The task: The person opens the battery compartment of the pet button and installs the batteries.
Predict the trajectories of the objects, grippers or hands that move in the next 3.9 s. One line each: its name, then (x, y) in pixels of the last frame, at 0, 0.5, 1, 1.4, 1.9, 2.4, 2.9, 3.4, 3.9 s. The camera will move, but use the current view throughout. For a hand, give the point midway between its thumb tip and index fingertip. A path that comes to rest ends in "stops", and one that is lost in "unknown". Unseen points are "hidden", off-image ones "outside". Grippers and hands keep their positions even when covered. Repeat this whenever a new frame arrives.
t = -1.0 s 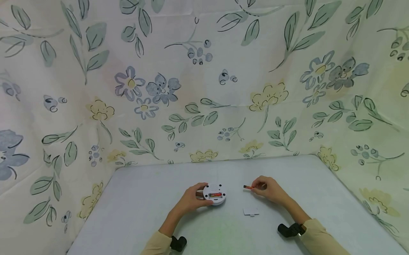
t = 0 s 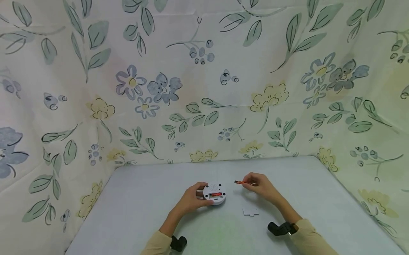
red and black battery: (241, 183) (237, 184) (234, 186) (232, 186) (230, 185) (229, 186) (225, 187) (219, 189) (216, 190)
right hand: (243, 186) (239, 184) (236, 186) (234, 185) (231, 182) (229, 182) (225, 183) (219, 186) (215, 188)

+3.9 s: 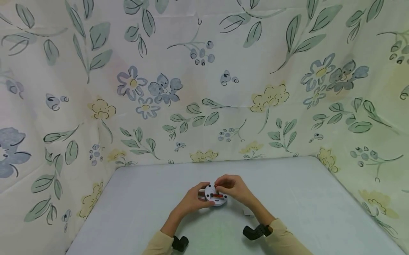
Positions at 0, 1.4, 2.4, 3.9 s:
right hand: (216, 188) (211, 195) (210, 196) (211, 203)

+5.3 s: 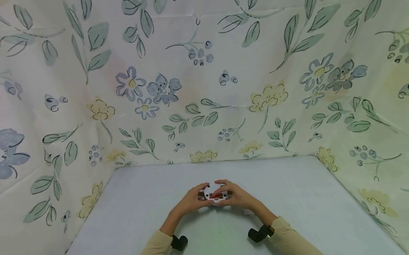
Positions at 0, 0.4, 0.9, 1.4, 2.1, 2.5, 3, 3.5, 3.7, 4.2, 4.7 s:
white battery compartment cover: (248, 212) (248, 212) (248, 212) (248, 212) (248, 212) (252, 211) (252, 210) (247, 200) (245, 196) (240, 190) (234, 190)
right hand: (214, 202) (219, 196) (233, 191) (246, 193) (248, 208) (248, 215) (249, 213) (245, 202) (243, 198) (238, 191) (233, 191)

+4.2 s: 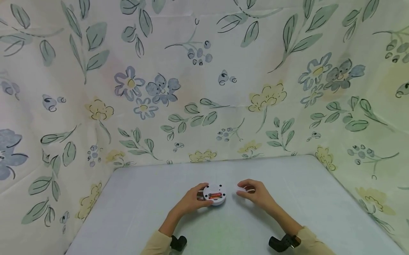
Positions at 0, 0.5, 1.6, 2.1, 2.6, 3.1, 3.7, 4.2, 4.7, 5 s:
white battery compartment cover: (239, 190) (233, 189) (224, 191) (220, 194) (218, 196) stops
right hand: (237, 191) (232, 190) (222, 194) (218, 199) (216, 200) (216, 201) (215, 201) (215, 199) (215, 192) (214, 192)

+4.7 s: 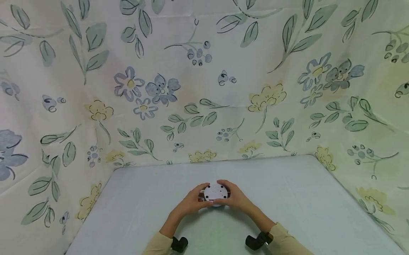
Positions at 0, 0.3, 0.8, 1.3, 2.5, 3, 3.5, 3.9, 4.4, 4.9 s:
white battery compartment cover: (216, 196) (216, 196) (216, 196) (217, 195) (219, 194) (222, 190) hidden hidden hidden hidden
right hand: (215, 193) (214, 192) (214, 193) (215, 193) (217, 193) (219, 189) (217, 188) (217, 189) (219, 191) (223, 198)

